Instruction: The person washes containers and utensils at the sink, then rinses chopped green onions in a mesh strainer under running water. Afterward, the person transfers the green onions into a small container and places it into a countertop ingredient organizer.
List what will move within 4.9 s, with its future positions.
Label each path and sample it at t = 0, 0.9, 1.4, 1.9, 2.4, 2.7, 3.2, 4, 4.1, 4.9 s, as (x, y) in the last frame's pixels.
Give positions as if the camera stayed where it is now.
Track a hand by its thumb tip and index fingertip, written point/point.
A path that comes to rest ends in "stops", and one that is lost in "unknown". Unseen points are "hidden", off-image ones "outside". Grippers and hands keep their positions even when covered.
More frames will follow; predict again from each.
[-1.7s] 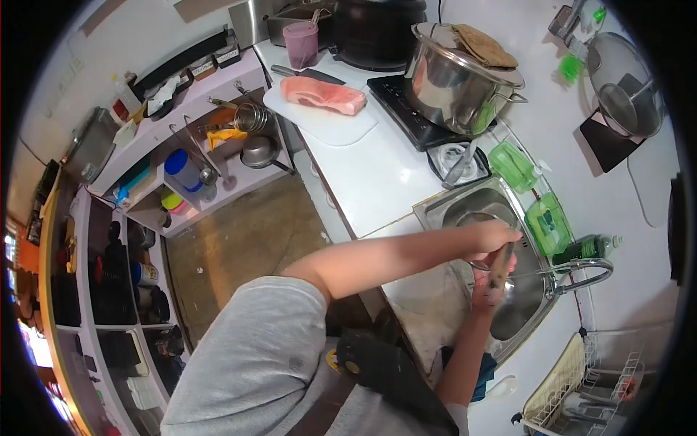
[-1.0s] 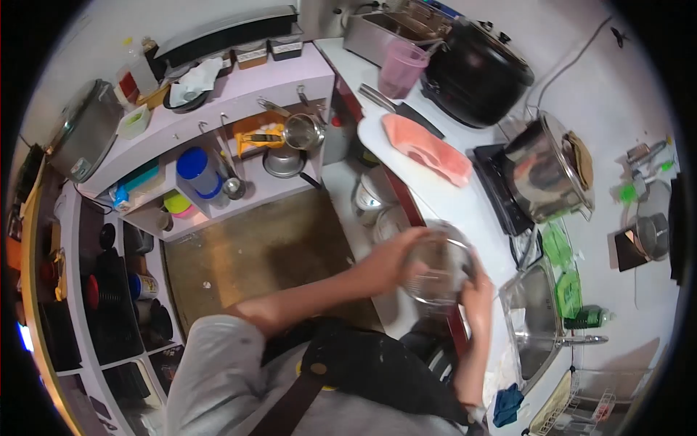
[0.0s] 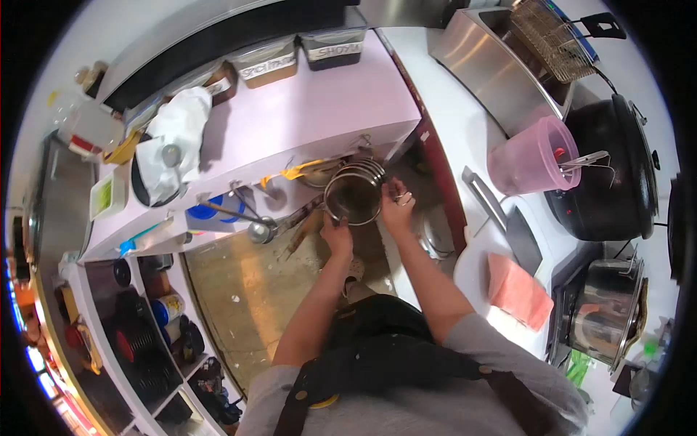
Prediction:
wooden-handled noodle strainer: (353, 198) (335, 214) (361, 213) (369, 199) (347, 201) (323, 226) (289, 256) (318, 301) (326, 310) (357, 308)
stack of noodle strainers: (363, 177) (347, 187) (359, 186) (364, 187) (355, 185) (343, 203) (330, 228) (327, 266) (332, 279) (365, 287)
dark-handled noodle strainer: hidden hidden hidden hidden hidden hidden (351, 177) (344, 186) (350, 182) (356, 227)
left hand: (344, 214)/(332, 205) (317, 213)/(313, 208) (341, 226)/(322, 210) (358, 225)/(337, 206) (346, 222)/(318, 209) (322, 236)/(312, 221) (280, 251)/(274, 233) (346, 188)/(347, 167) (365, 170)/(363, 151) (378, 174)/(365, 170)
right hand: (381, 185)/(393, 181) (379, 203)/(384, 192) (400, 180)/(400, 182) (409, 155)/(411, 162) (379, 166)/(383, 164) (370, 206)/(376, 191) (376, 198)/(383, 187) (372, 265)/(374, 255) (377, 272)/(380, 265) (421, 285)/(422, 286)

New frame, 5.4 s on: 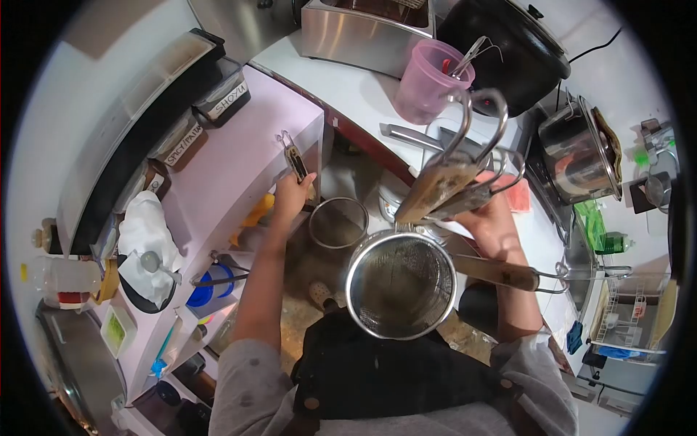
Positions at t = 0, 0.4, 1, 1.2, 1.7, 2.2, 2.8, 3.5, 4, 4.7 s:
wooden-handled noodle strainer: (400, 284) (331, 203) (313, 194) (314, 194) (314, 194) hidden hidden hidden hidden hidden
stack of noodle strainers: (396, 256) (346, 181) (328, 217) stops
metal tongs: hidden hidden (571, 228) (571, 228) (571, 228) (576, 224) (601, 282) (615, 270) (597, 275) (638, 270)
left hand: (315, 175)/(304, 184) (310, 173)/(307, 179) (285, 170)/(291, 174) (316, 182)/(321, 187) (532, 269)/(524, 255) (570, 239)/(571, 222) (598, 285)/(602, 276) (614, 275)/(617, 268) (604, 278)/(602, 273) (647, 263)/(646, 257)
right hand: (443, 209)/(439, 203) (364, 136)/(365, 142) (370, 167)/(356, 168) (370, 275)/(366, 276) (508, 385)/(504, 383) (596, 330)/(594, 326) (612, 271)/(609, 268) (610, 276)/(602, 274) (589, 278)/(590, 274) (587, 274)/(583, 275)

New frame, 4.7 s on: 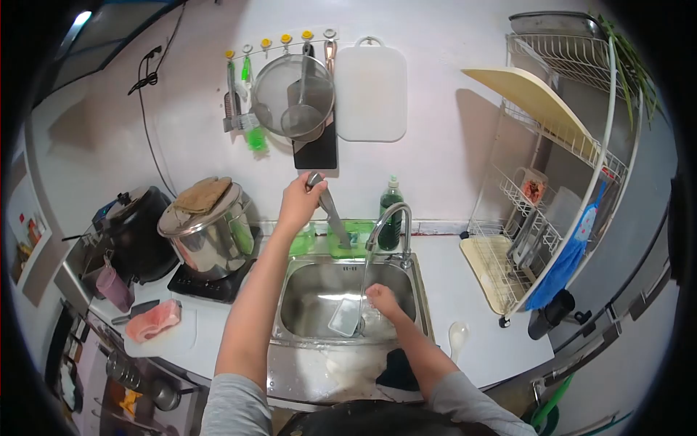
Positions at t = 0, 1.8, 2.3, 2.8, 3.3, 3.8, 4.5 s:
white rectangular container: (345, 317) (345, 317) (345, 317) (352, 313) (347, 293) (375, 291) (368, 291)
black tumbler: (551, 314) (551, 314) (551, 312) (518, 331) (379, 304) (333, 312) (333, 312)
left hand: (324, 182)/(322, 181) (120, 242)/(110, 236) (372, 278)/(378, 278) (358, 325)/(346, 293) (338, 286)/(354, 290) (381, 292)/(368, 288) (376, 296)/(375, 295)
right hand: (369, 288)/(367, 294) (518, 350)/(532, 352) (541, 313)/(561, 311) (501, 349)/(522, 332) (370, 304)/(395, 300) (391, 285)/(375, 289) (387, 283)/(378, 283)

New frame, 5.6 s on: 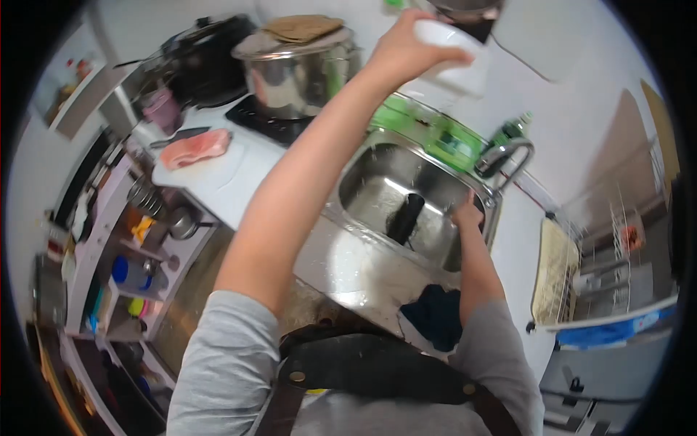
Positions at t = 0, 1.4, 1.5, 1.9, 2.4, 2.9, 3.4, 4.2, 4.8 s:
white rectangular container: (452, 57) (139, 354) (119, 334) (58, 249) (59, 199) (64, 182) (66, 182) hidden hidden
translucent organizer lid: hidden (52, 196) (52, 196) (59, 179) (56, 170) (52, 184) (56, 183) hidden hidden
white green-onion container: hidden (67, 266) (67, 266) (67, 266) (67, 266) (67, 266) (69, 265) (71, 265) (129, 284)
chopped green onions: hidden (66, 265) (66, 265) (66, 265) (66, 265) (66, 265) (68, 263) (69, 265) (125, 285)
left hand: (465, 71)/(421, 26) (140, 355)/(132, 347) (117, 336)/(108, 326) (60, 257)/(57, 250) (55, 211)/(55, 202) (62, 194)/(60, 186) (64, 272)/(58, 257) (64, 274)/(61, 256) (106, 296)/(111, 272)
right hand: (455, 214)/(469, 194) (127, 262)/(125, 256) (105, 241)/(101, 234) (75, 184)/(68, 175) (66, 166)/(65, 165) (65, 166)/(65, 166) (72, 177)/(68, 173) (120, 244)/(124, 238) (211, 385)/(219, 380)

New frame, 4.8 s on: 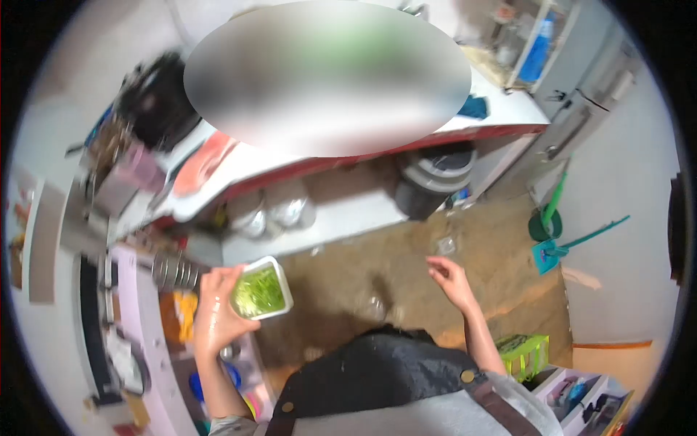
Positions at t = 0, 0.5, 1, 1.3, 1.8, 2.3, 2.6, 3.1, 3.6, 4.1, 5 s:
white green-onion container: (261, 290) (451, 123) (465, 68) (474, 74) (479, 80) (476, 65) (471, 64) (475, 58) (476, 67) (470, 65) (466, 62)
large round mesh strainer: hidden hidden outside outside outside outside (430, 30) (441, 55) (435, 52) stops
chopped green onions: (260, 292) (451, 121) (469, 70) (479, 75) (485, 82) (481, 67) (477, 66) (481, 61) (479, 68) (472, 66) (469, 64)
left hand: (252, 322)/(241, 270) (438, 126)/(453, 98) outside outside outside outside (402, 68)/(394, 58) (425, 98)/(426, 89) (419, 98)/(420, 88) stops
right hand: (428, 273)/(427, 261) (460, 145)/(480, 103) (465, 75)/(483, 65) (475, 78)/(489, 69) (481, 86)/(494, 76) (480, 74)/(491, 61) (475, 72)/(486, 61) (479, 68)/(490, 55) (477, 75)/(488, 70) (471, 73)/(483, 69) (469, 67)/(470, 63)

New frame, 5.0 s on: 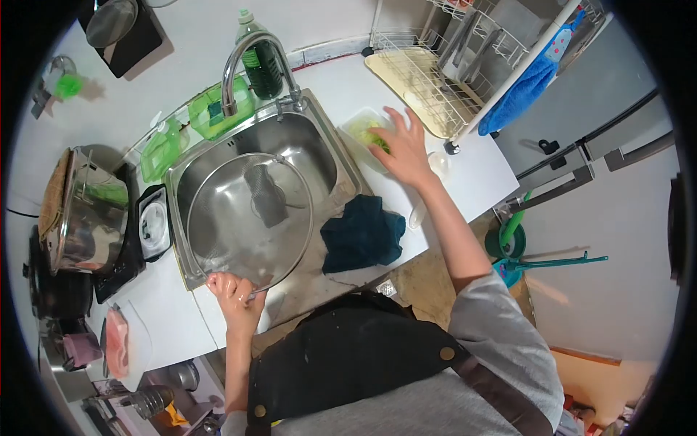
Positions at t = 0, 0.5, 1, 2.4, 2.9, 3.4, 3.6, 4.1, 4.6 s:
white green-onion container: (368, 136) (369, 139) (377, 142) (332, 149) (262, 171) (224, 163) (228, 158) (267, 155) (374, 124)
large round mesh strainer: (251, 222) (240, 228) (265, 225) (275, 214) (249, 190) (230, 195) (233, 195) (250, 191) (239, 188)
chopped green onions: (375, 138) (372, 136) (382, 145) (343, 152) (249, 194) (238, 195) (241, 193) (261, 190) (253, 190)
left hand: (262, 288)/(253, 291) (257, 288)/(247, 293) (272, 293)/(266, 292) (263, 256)/(239, 229) (247, 224)/(225, 205) (236, 226)/(220, 202) (238, 225)/(216, 203) (243, 229)/(222, 203) (235, 235)/(214, 207)
right hand: (374, 148)/(377, 133) (383, 144)/(376, 144) (405, 144)/(410, 120) (346, 178)/(369, 121) (289, 182)/(250, 174) (253, 188)/(216, 197) (260, 185)/(221, 193) (308, 174)/(275, 144) (372, 143)/(412, 114)

